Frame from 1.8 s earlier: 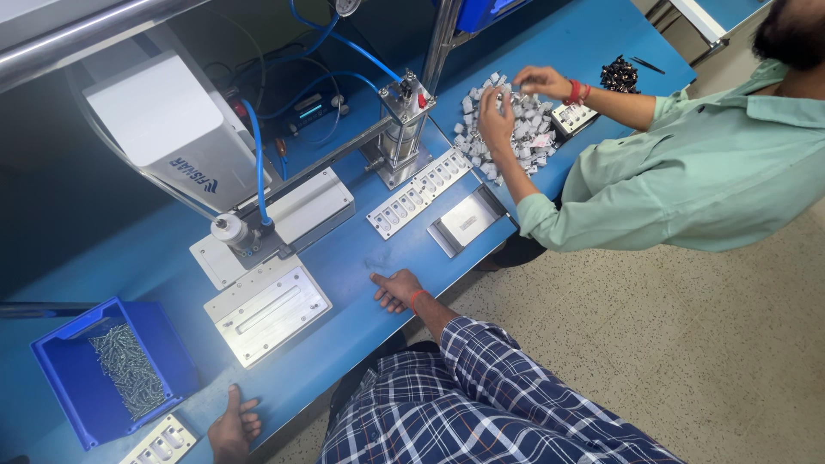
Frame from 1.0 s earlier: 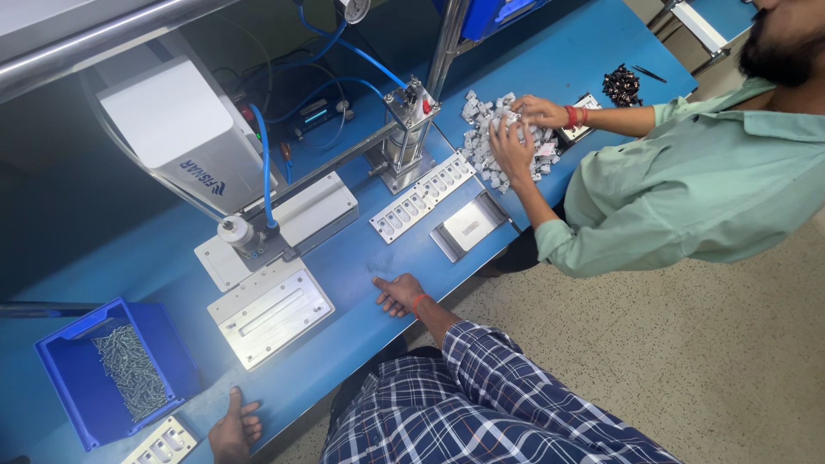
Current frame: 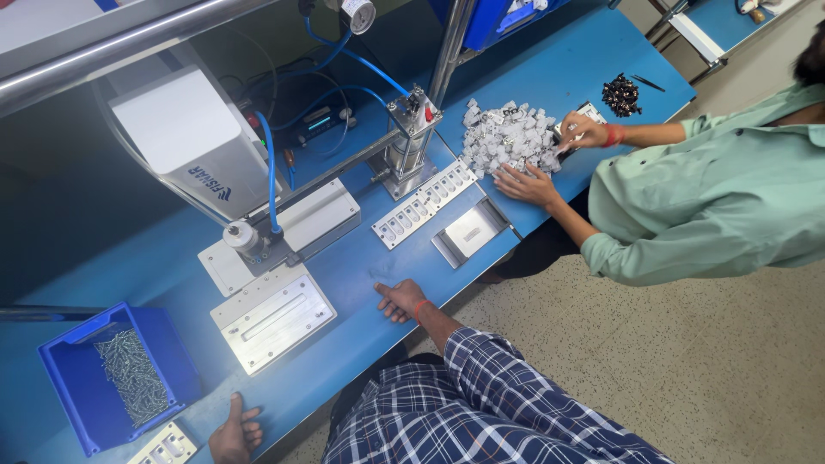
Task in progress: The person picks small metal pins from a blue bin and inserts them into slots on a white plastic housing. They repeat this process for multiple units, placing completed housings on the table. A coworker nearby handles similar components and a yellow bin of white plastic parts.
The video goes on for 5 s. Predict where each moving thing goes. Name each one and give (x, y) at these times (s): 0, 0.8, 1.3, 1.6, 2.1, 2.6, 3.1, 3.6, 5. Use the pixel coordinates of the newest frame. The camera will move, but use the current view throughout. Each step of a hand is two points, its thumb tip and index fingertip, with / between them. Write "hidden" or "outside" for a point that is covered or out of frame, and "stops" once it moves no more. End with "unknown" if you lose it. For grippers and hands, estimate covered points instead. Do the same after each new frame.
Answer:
left hand: (237, 382)/(261, 405) (237, 379)/(262, 404) (238, 379)/(262, 403) (238, 379)/(262, 403) (238, 382)/(262, 404) (238, 382)/(262, 404) (239, 378)/(266, 401) (238, 381)/(266, 401) outside
right hand: (374, 284)/(381, 306) (372, 283)/(380, 306) (373, 283)/(380, 305) (373, 282)/(380, 305) (373, 283)/(380, 305) (372, 282)/(380, 305) (373, 281)/(381, 304) (374, 283)/(383, 306) (444, 228)/(435, 219)

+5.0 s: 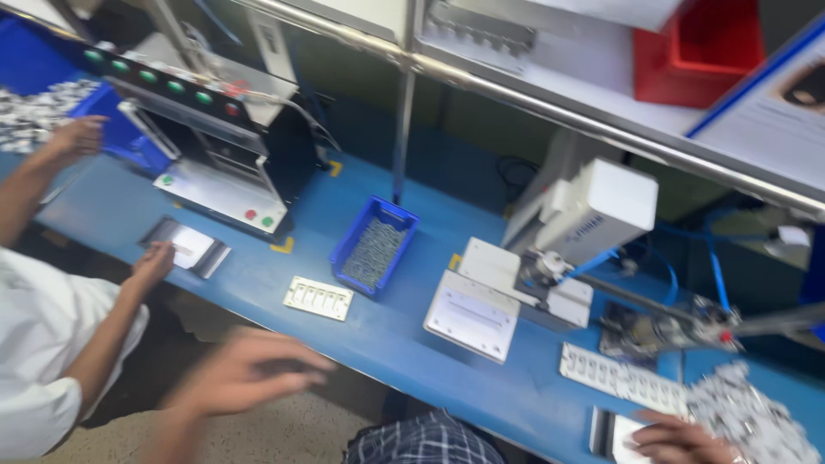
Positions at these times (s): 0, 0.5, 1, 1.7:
left hand: (300, 385)/(320, 366) (167, 218)/(155, 235) (181, 234)/(178, 226) (148, 238)/(161, 227)
right hand: (643, 429)/(637, 413) outside outside outside

